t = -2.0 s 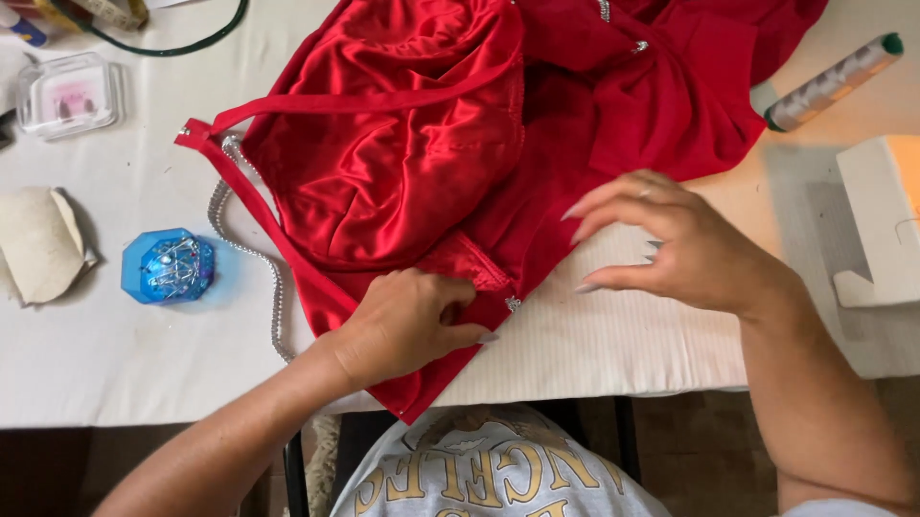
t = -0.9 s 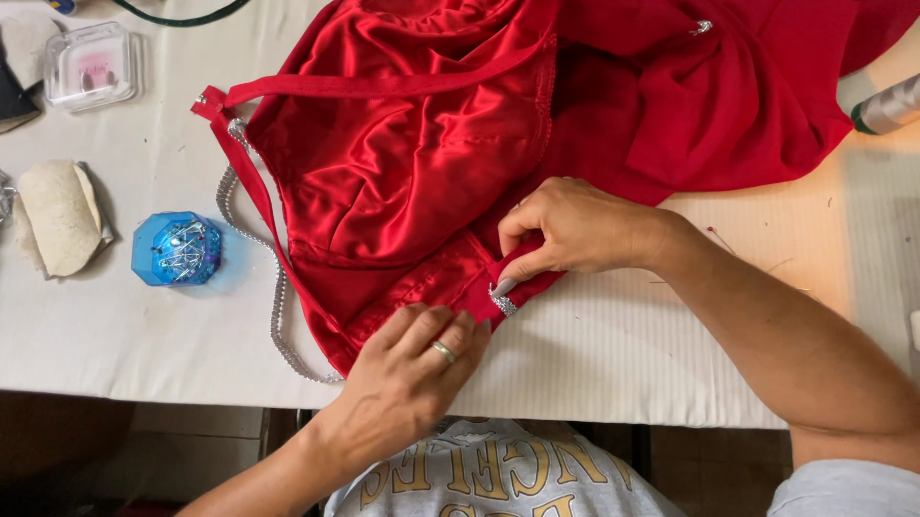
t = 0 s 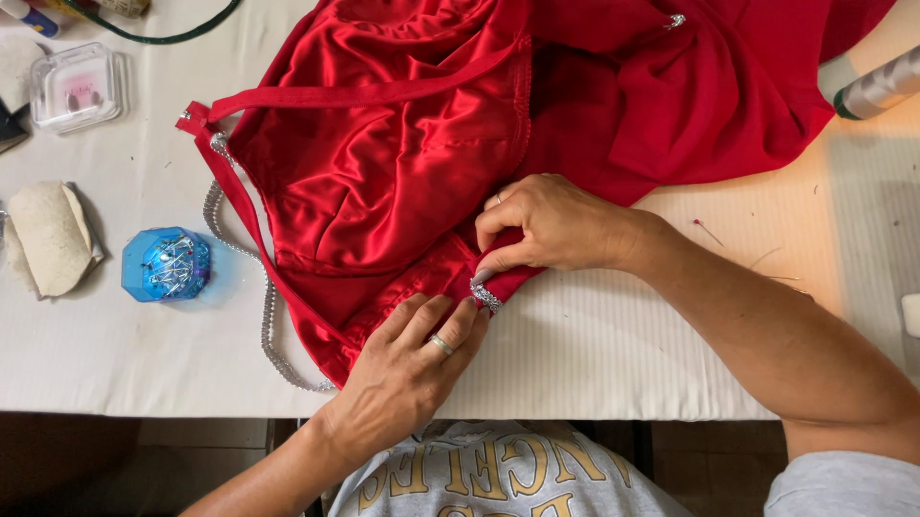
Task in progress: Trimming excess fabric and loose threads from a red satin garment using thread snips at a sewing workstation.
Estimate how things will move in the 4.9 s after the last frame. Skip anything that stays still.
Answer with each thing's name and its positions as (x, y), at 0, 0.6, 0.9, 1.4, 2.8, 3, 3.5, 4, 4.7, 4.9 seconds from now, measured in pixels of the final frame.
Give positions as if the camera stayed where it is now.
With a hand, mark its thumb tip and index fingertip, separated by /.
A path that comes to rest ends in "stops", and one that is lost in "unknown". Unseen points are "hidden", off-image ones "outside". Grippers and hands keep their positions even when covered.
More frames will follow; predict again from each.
left hand: (458, 340)/(483, 312) (489, 343)/(492, 297) (476, 340)/(491, 305) (472, 340)/(487, 305) (447, 322)/(475, 283) (451, 325)/(479, 288) stops
right hand: (478, 279)/(496, 260) (503, 241)/(499, 223) (535, 305)/(522, 286) (521, 293)/(518, 291) (541, 309)/(542, 299) (535, 312)/(546, 304) (526, 327)/(531, 318) (523, 303)/(532, 311) (571, 293)/(557, 258) (517, 290)/(497, 295)

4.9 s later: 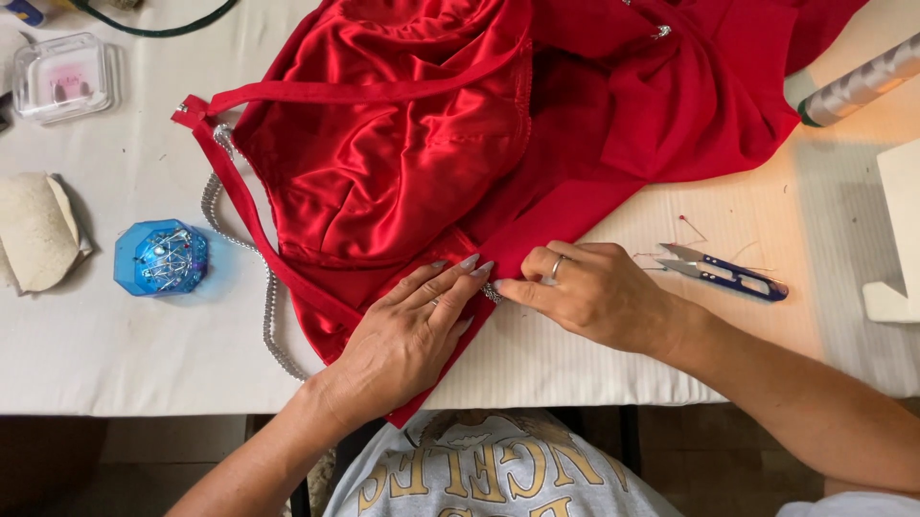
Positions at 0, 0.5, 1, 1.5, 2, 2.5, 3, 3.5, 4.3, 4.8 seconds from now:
loose red thread: hidden hidden hidden hidden hidden hidden hidden (720, 240) (682, 240) (682, 240)
left hand: (463, 312)/(484, 268) (460, 308)/(483, 269) (458, 312)/(485, 268) (457, 311)/(485, 270) (457, 311)/(485, 269) (460, 312)/(485, 271) (451, 312)/(489, 279) (452, 314)/(498, 292) (481, 328)/(495, 290) (473, 327)/(496, 293)
right hand: (520, 279)/(502, 283) (509, 283)/(522, 285) (549, 295)/(560, 291) (518, 308)/(540, 290) (556, 275)/(580, 281) (518, 290)/(529, 287) (650, 240)/(656, 242) (846, 214)/(852, 229) (534, 407)/(504, 278) (576, 301)/(620, 202)

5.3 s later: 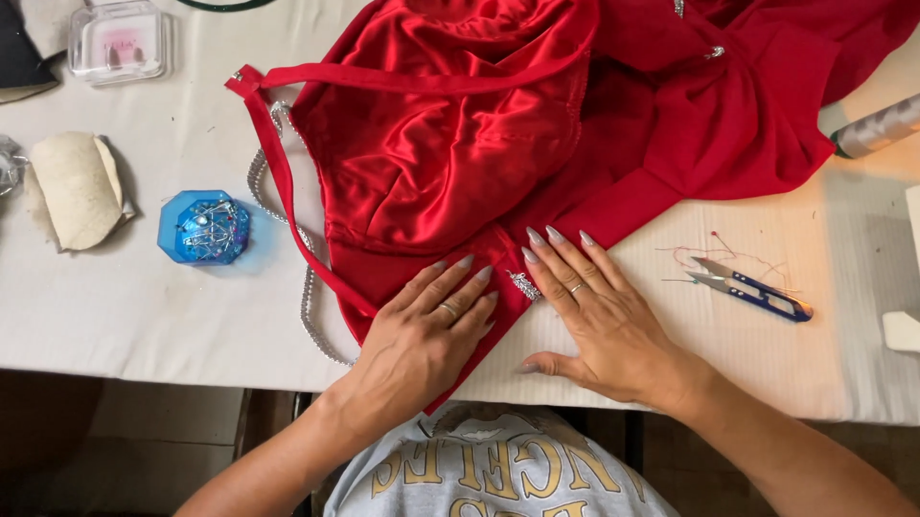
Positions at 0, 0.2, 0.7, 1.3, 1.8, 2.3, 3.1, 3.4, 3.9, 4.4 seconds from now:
left hand: (479, 324)/(495, 295) (435, 354)/(445, 322) (433, 418)/(456, 384) (419, 407)/(431, 399) (388, 391)/(387, 377) (436, 408)/(448, 390) (497, 321)/(502, 317) (505, 334)/(528, 310) (500, 332)/(524, 301) (503, 346)/(519, 323)
right hand: (521, 367)/(525, 256) (512, 371)/(526, 251) (510, 369)/(510, 265) (467, 347)/(510, 256) (449, 363)/(513, 254) (459, 358)/(519, 254) (545, 294)/(558, 246) (536, 271)/(530, 248) (522, 275)/(540, 252) (505, 257)/(550, 247)

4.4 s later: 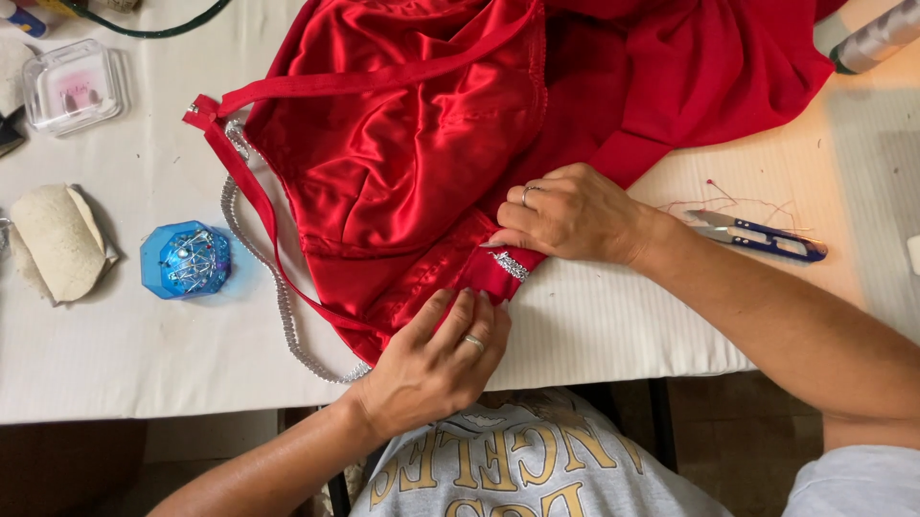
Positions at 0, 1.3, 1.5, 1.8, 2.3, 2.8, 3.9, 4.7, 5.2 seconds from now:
left hand: (486, 336)/(502, 310) (515, 429)/(503, 299) (517, 430)/(501, 300) (457, 402)/(453, 337) (422, 393)/(436, 361) (441, 376)/(467, 345) (476, 316)/(501, 271) (484, 318)/(501, 290) (499, 325)/(507, 280)
right hand: (485, 242)/(529, 224) (507, 396)/(487, 288) (496, 398)/(490, 275) (485, 409)/(471, 288) (492, 415)/(471, 288) (492, 418)/(473, 288) (492, 419)/(477, 297) (523, 399)/(530, 227) (521, 395)/(528, 226)

